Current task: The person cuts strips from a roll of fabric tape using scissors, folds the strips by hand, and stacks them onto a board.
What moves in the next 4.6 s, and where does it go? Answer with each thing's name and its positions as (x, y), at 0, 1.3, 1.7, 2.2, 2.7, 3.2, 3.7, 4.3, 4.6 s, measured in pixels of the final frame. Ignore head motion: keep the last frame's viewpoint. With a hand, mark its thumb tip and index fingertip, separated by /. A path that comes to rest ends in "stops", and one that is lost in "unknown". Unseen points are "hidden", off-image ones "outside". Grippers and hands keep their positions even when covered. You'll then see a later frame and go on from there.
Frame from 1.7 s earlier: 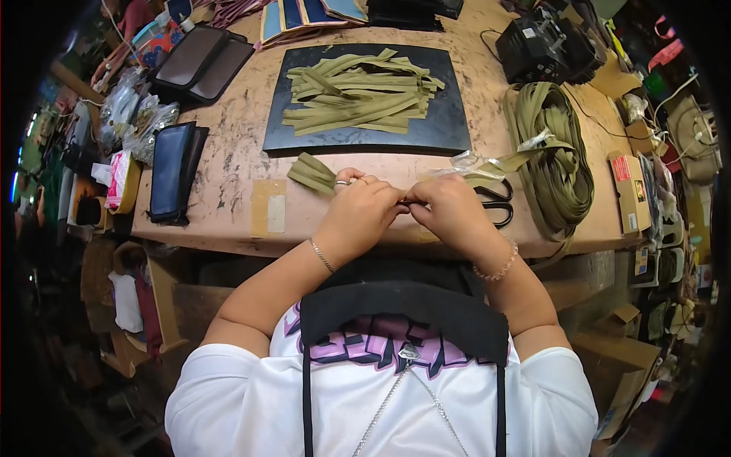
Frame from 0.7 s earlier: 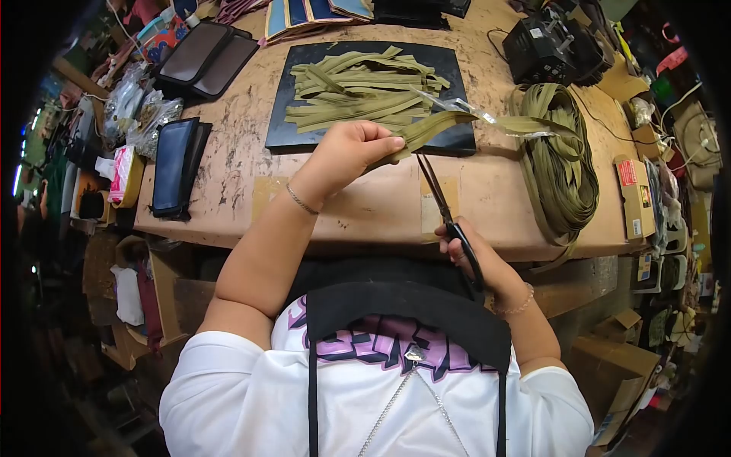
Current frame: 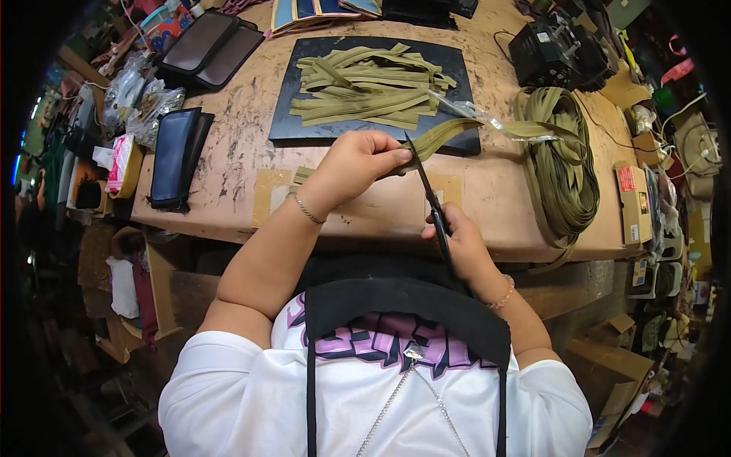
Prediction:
black-handled scissors: (435, 209) (497, 204) stops
long olive tape from the roll: (451, 129) (466, 104) (463, 89) (445, 116) (443, 168) (439, 167) (438, 168) (391, 163) (375, 159)
olive tape strip: (388, 171) (375, 119) (367, 115) (369, 120) (422, 202) (416, 221) (414, 221) (345, 153) (322, 150)
left hand: (409, 155)/(402, 162) (322, 118)/(322, 106) (314, 117)/(315, 110) (337, 115)/(346, 100) (422, 181)/(432, 152) (423, 183)/(427, 160) (422, 183)/(428, 169) (261, 116)/(272, 106) (233, 127)/(242, 115)
right hand: (430, 225)/(434, 225) (454, 109)/(447, 100) (476, 104)/(479, 103) (455, 162)/(435, 139) (428, 211)/(416, 198) (416, 205)/(412, 197) (415, 203)/(412, 195) (424, 198)/(431, 193) (413, 183)/(417, 178)

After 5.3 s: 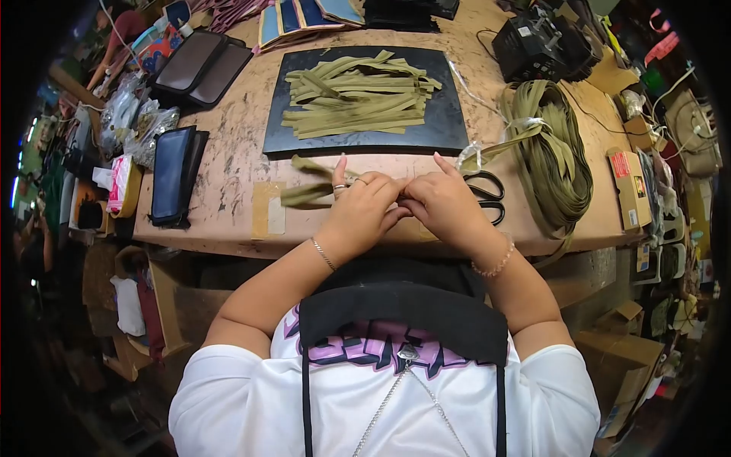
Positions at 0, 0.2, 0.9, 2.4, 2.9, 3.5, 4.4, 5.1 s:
black-handled scissors: (485, 195) (485, 195) (448, 217) (421, 209) (459, 193) (467, 195) stops
long olive tape from the roll: (445, 174) (446, 173) (424, 122) (422, 138) (442, 99) (447, 101) (413, 127) (449, 172)
olive tape strip: (314, 193) (317, 212) (371, 155) (364, 176) (333, 192) (356, 125) (343, 106) (379, 171)
left hand: (404, 214)/(409, 183) (406, 205)/(405, 198) (382, 144)/(381, 149) (387, 156)/(387, 161) (382, 189)/(386, 162) (320, 135)/(317, 130) (327, 122)/(326, 103) (385, 145)/(384, 122)
right hand: (405, 202)/(409, 197) (424, 199)/(424, 189) (450, 249)/(448, 226) (419, 230)/(424, 219) (477, 199)/(480, 182) (451, 119)/(449, 106) (450, 171)/(429, 158) (393, 205)/(400, 179)

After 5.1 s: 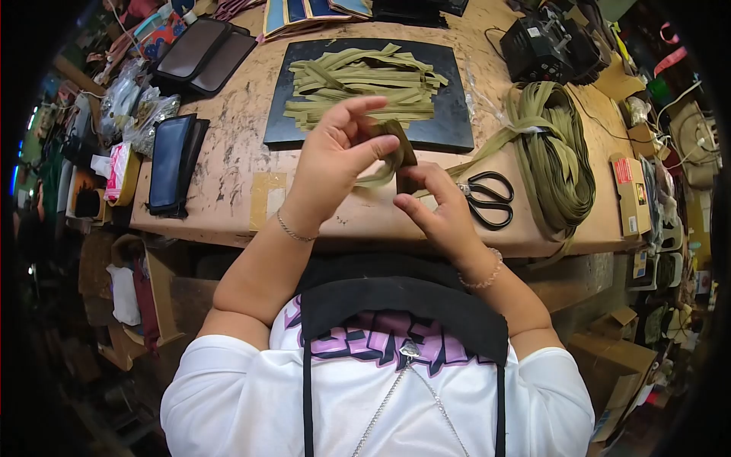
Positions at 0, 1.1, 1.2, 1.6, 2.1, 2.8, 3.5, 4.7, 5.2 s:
long olive tape from the roll: (457, 171) (448, 175) (452, 173) (383, 153) (374, 157) (473, 157) (422, 131) (430, 171) (429, 170)
olive tape strip: (383, 166) (394, 183) (384, 166) (339, 138) (323, 141) (307, 186) (346, 147) (338, 188) (334, 181)
left hand: (391, 140)/(391, 116) (376, 134)/(376, 121) (350, 116)/(353, 104) (266, 99)/(274, 90) (239, 106)/(240, 98) (388, 189)/(385, 188) (355, 151)/(344, 154) (383, 191)/(378, 196) (376, 188)/(372, 193)
right hand: (396, 201)/(404, 175) (391, 206)/(387, 200) (395, 206)/(397, 202) (410, 182)/(418, 176) (404, 185)/(410, 179) (411, 193)/(413, 186) (445, 278)/(426, 268) (493, 315)/(484, 316) (495, 321)/(487, 320)

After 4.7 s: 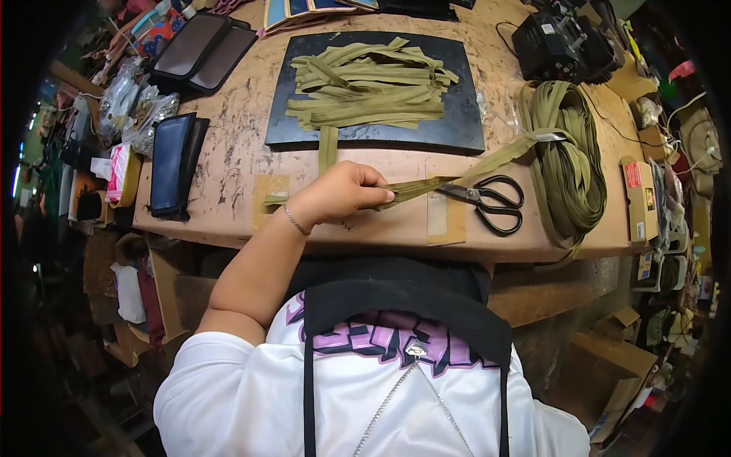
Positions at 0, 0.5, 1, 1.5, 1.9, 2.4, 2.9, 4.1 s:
long olive tape from the roll: (440, 182) (438, 182) (435, 149) (438, 160) (434, 152) (431, 137) (434, 134) (439, 140)
olive tape strip: (343, 194) (338, 188) (335, 165) (344, 178) (340, 173) (341, 158) (343, 153) (351, 160)
red patterned cloth: hidden hidden hidden hidden hidden (534, 346) (473, 450) (535, 428)
left hand: (389, 197)/(384, 203) (383, 197)/(378, 201) (362, 166)/(358, 173) (369, 181)/(365, 187) (363, 173)/(357, 180) (355, 158)/(350, 164) (357, 150)/(353, 158) (358, 157)/(356, 163)
right hand: (498, 319)/(489, 320) (500, 325)/(491, 323) (500, 332)/(492, 328) (497, 334)/(491, 330) (480, 342)/(475, 337) (529, 334)/(529, 324) outside (573, 453)/outside

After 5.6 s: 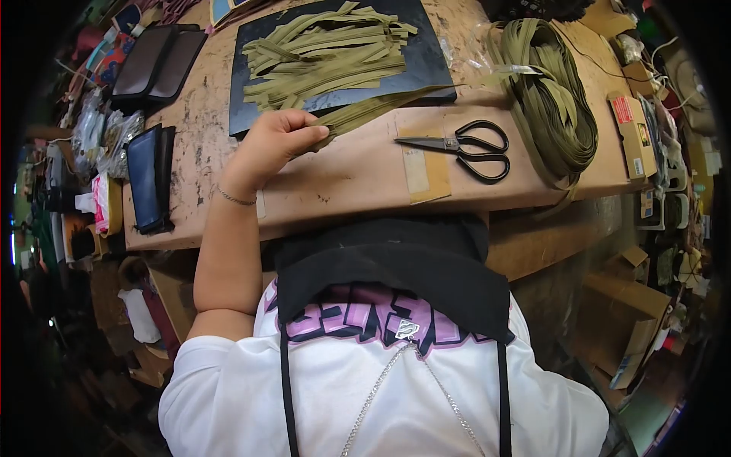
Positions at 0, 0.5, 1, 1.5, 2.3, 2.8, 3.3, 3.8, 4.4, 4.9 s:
black-handled scissors: (455, 145) (455, 145) (455, 145) (455, 145) (450, 164) (403, 177) (391, 169) (434, 152) (458, 168) (458, 168)
long olive tape from the roll: (394, 101) (402, 106) (406, 117) (403, 130) (404, 106) (407, 86) (406, 80) (408, 60) (416, 47) (459, 32)
olive tape strip: (308, 135) (310, 143) (312, 149) (311, 158) (322, 143) (330, 126) (333, 125) (309, 160) (325, 92) (302, 68)
left hand: (323, 132)/(323, 140) (331, 140)/(327, 150) (335, 146)/(329, 153) (345, 156)/(336, 166) (340, 137)/(340, 138) (345, 114)/(347, 115) (351, 113)/(352, 116) (349, 148)/(349, 148) (300, 109)/(301, 94) (249, 75)/(253, 61)
right hand: (482, 308)/(485, 301) (480, 301)/(480, 295) (478, 299)/(476, 293) (476, 305)/(471, 300) (477, 193)/(474, 163) (396, 202)/(401, 187) (389, 188)/(396, 180) (459, 165)/(459, 146) (402, 66)/(393, 51) (460, 59)/(455, 24)

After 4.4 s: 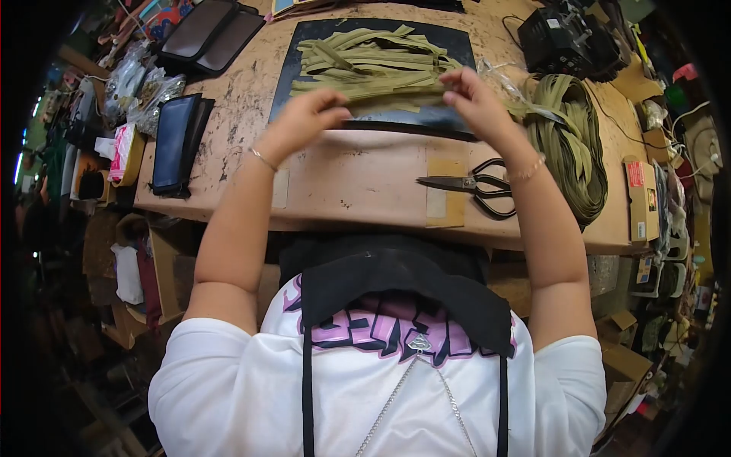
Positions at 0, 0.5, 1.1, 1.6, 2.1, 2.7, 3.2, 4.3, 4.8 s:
long olive tape from the roll: (463, 83) (503, 78) (478, 162) (463, 160) (458, 167) (463, 168) (382, 136) (502, 153) (456, 110)
olive tape strip: (371, 105) (355, 77) (423, 188) (413, 204) (406, 208) (365, 144) (320, 128) (326, 176) (375, 136)
left hand: (345, 115)/(348, 102) (305, 71)/(311, 59) (406, 170)/(403, 146) (416, 164)/(417, 143) (416, 164)/(415, 140) (317, 95)/(321, 93) (222, 105)/(228, 102) (414, 177)/(413, 172) (390, 127)/(389, 130)
right hand: (445, 98)/(440, 83) (498, 102)/(500, 70) (426, 201)/(407, 182) (413, 195)/(408, 190) (408, 201)/(405, 192) (418, 191)/(423, 187) (412, 153)/(417, 149) (445, 176)/(447, 163) (497, 211)/(494, 186)

